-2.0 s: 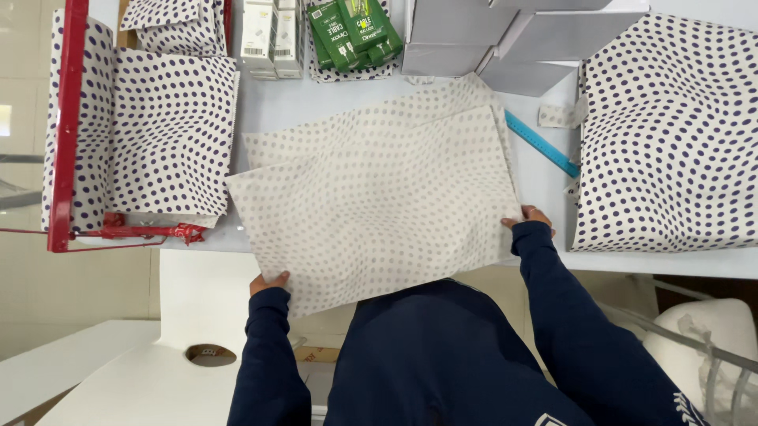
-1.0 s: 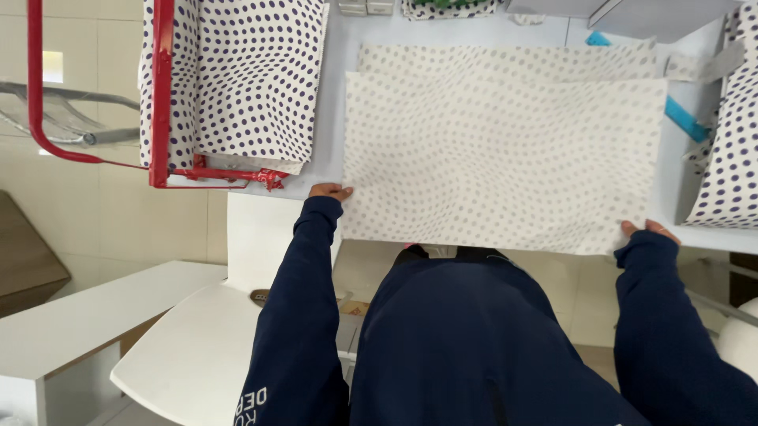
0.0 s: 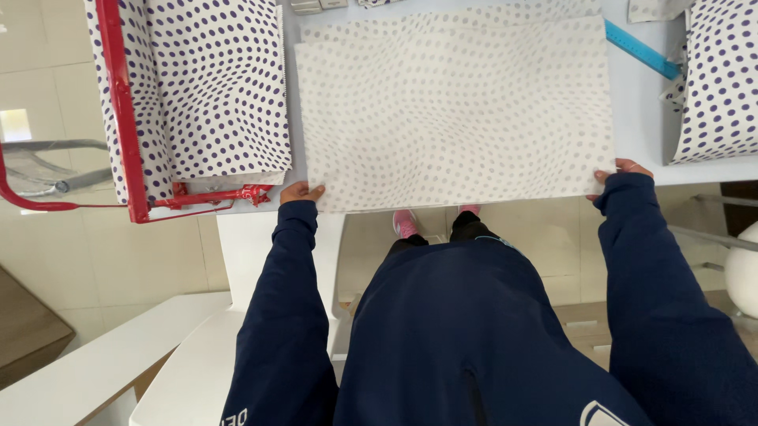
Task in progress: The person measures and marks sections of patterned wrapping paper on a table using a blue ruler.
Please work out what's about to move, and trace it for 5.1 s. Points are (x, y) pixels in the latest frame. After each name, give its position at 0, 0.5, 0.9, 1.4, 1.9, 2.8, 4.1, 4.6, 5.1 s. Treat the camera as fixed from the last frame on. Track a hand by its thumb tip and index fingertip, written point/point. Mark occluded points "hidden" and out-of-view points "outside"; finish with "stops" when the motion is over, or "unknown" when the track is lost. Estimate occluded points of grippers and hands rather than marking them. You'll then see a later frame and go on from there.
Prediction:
blue plastic ruler: (632, 46) (632, 46) (632, 46) (632, 46) (632, 46) (605, 131) (540, 34) (537, 34) (494, 1)
polka-dot wrapping paper sheet: (456, 116) (445, 114) (454, 115) (435, 117) (442, 118) (454, 115) stops
left hand: (324, 186)/(311, 183) (323, 195)/(307, 184) (327, 196)/(313, 184) (310, 195)/(292, 183) (411, 166)/(396, 134) (479, 124)/(464, 81) (469, 84)/(452, 41) (438, 75)/(437, 42) (434, 61)/(441, 36)
right hand: (592, 172)/(608, 159) (596, 160)/(607, 153) (610, 163)/(623, 156) (577, 166)/(588, 161) (582, 153)/(606, 143) (592, 206)/(598, 166) (557, 68)/(557, 40) (559, 56)/(549, 32) (481, 36)/(467, 32)

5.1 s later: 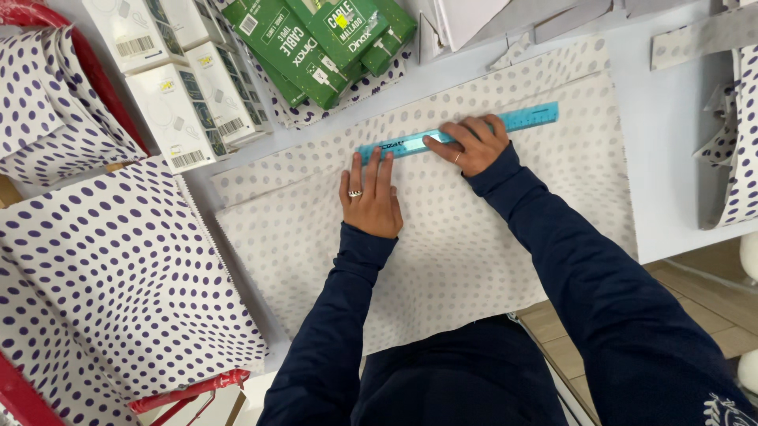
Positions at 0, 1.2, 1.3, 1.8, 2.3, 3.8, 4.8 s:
polka-dot wrapping paper sheet: (409, 120) (420, 118) (422, 118) (434, 135) (445, 133) (414, 148) (417, 146)
left hand: (391, 187)/(393, 153) (395, 148)/(390, 113) (396, 148)/(392, 116) (395, 149)/(396, 146) (378, 148)/(392, 154) (246, 221)/(249, 191) (364, 217)/(342, 174)
right hand: (445, 136)/(425, 135) (454, 151)/(434, 140) (453, 150)/(433, 140) (471, 127)/(468, 115) (606, 87)/(585, 75) (528, 104)/(505, 100) (517, 134)/(509, 99)

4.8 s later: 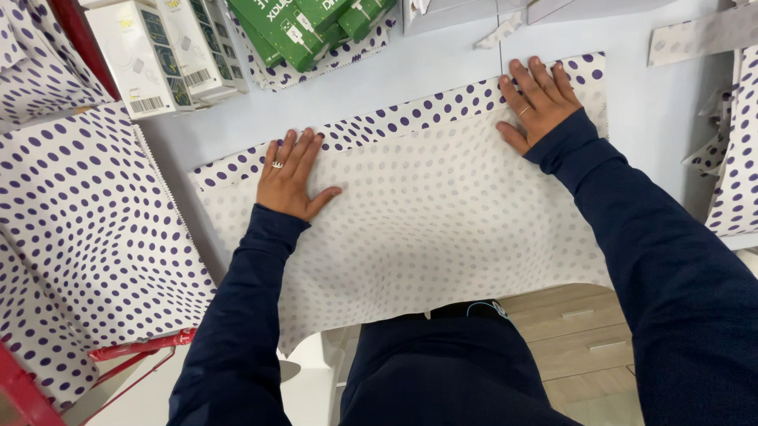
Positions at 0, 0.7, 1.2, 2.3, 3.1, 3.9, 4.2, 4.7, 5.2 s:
blue plastic ruler: hidden hidden hidden hidden hidden hidden (436, 120) (526, 175) (590, 223)
polka-dot wrapping paper sheet: (412, 222) (412, 222) (412, 222) (412, 222) (412, 222) (412, 222) (412, 222) (412, 222) (407, 197)
polka-dot wrapping paper sheet: (400, 120) (408, 116) (409, 118) (409, 118) (401, 117) (403, 109) (397, 93) (400, 82) (400, 82)
left hand: (339, 188)/(320, 140) (403, 171)/(356, 109) (431, 185)/(402, 116) (426, 189)/(400, 120) (367, 201)/(331, 134) (276, 160)/(255, 130) (258, 129)/(251, 127) (321, 171)/(300, 132) (337, 198)/(314, 155)
right hand: (505, 118)/(500, 80) (491, 124)/(499, 77) (419, 148)/(427, 86) (430, 163)/(458, 96) (499, 110)/(546, 60) (430, 159)/(435, 145) (409, 138)/(417, 105) (489, 159)/(510, 146) (565, 227)/(586, 223)

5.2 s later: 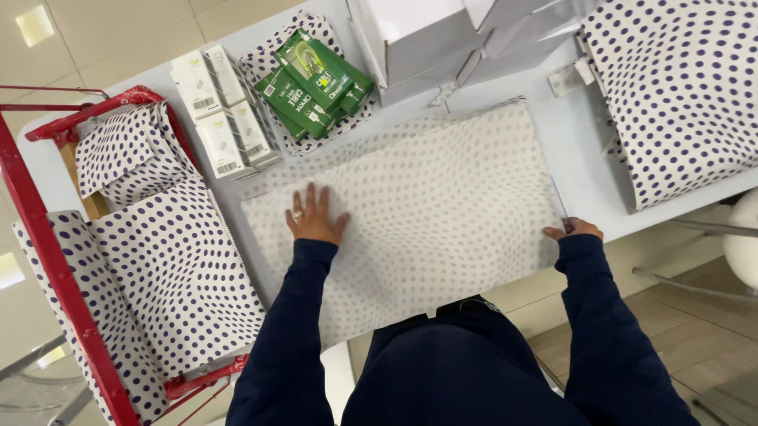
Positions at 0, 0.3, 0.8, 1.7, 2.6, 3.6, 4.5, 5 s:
blue plastic ruler: (564, 219) (557, 213) (592, 228) (483, 204) (417, 218) (424, 236) (430, 232) (410, 204)
polka-dot wrapping paper sheet: (409, 222) (403, 222) (438, 227) (394, 238) (367, 242) (341, 273) (349, 270) (348, 273)
left hand: (353, 223)/(332, 192) (435, 304)/(432, 258) (476, 267)/(450, 246) (340, 283)/(309, 264) (361, 255)/(369, 248) (290, 266)/(289, 256) (305, 257)/(304, 256) (308, 259)/(306, 257)
right hand: (545, 227)/(564, 223) (547, 217)/(559, 209) (558, 232)/(573, 219) (470, 215)/(477, 202) (416, 216)/(421, 216) (400, 244)/(420, 227) (403, 244)/(430, 229) (392, 206)/(408, 198)

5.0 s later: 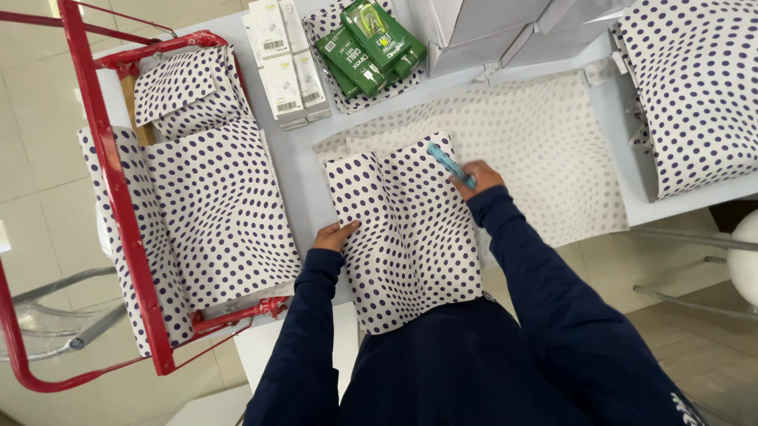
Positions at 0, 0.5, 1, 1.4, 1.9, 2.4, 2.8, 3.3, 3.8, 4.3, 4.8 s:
blue plastic ruler: (465, 178) (455, 132) (486, 138) (504, 184) (535, 218) (574, 228) (520, 190) (496, 214) (325, 217) (289, 236) (470, 205)
polka-dot wrapping paper sheet: (405, 232) (411, 231) (421, 232) (417, 231) (405, 220) (424, 217) (424, 213) (402, 214) (261, 204) (234, 225) (222, 221)
left hand: (360, 221)/(353, 223) (367, 222)/(358, 229) (362, 221)/(352, 228) (357, 223)/(355, 237) (357, 226)/(353, 237) (369, 233)/(362, 246) (378, 239)/(369, 239) (332, 240)/(326, 241) (236, 249)/(199, 250) (267, 263)/(241, 257) (390, 260)/(370, 236)
right hand: (449, 177)/(463, 172) (452, 151)/(451, 145) (471, 165)/(477, 138) (466, 186)/(479, 174) (493, 258)/(510, 222) (544, 227)/(540, 223) (484, 210)/(502, 183) (467, 221)/(458, 192) (316, 204)/(336, 164) (292, 231)/(302, 215) (456, 209)/(459, 203)

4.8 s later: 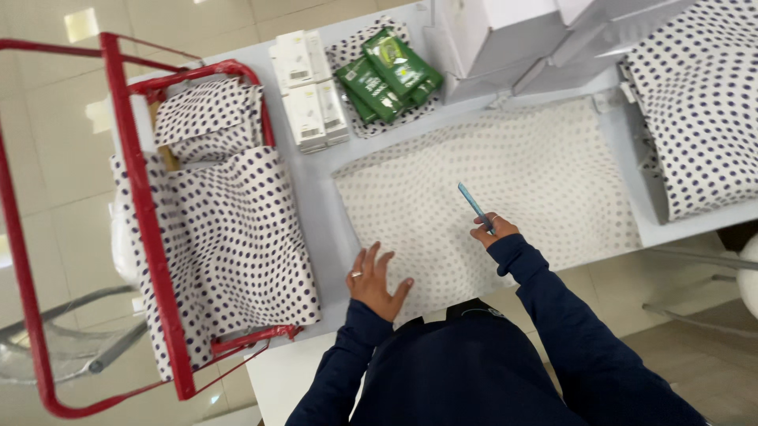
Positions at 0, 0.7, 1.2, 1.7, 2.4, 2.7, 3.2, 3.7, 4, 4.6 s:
blue plastic ruler: (488, 225) (577, 198) (545, 135) (531, 126) (531, 126) (543, 129) (594, 159) (597, 142) (570, 131) (558, 114)
polka-dot wrapping paper sheet: (486, 207) (470, 228) (477, 220) (484, 209) (485, 216) (484, 214) (487, 219) (490, 215) (486, 219) (486, 209)
left hand: (408, 280)/(388, 255) (432, 241)/(422, 217) (446, 168)/(450, 161) (449, 167)/(466, 150) (439, 177)/(452, 161) (440, 176)/(452, 162) (394, 196)/(371, 176) (394, 201)/(366, 174) (425, 187)/(431, 178) (375, 179)/(367, 149)
right hand: (470, 228)/(473, 222) (530, 207)/(521, 198) (498, 160)/(489, 157) (486, 158)/(480, 157) (496, 168)/(478, 160) (506, 162)/(494, 156) (583, 176)/(572, 148) (592, 164)/(572, 137) (557, 144)/(547, 140) (528, 140)/(535, 118)

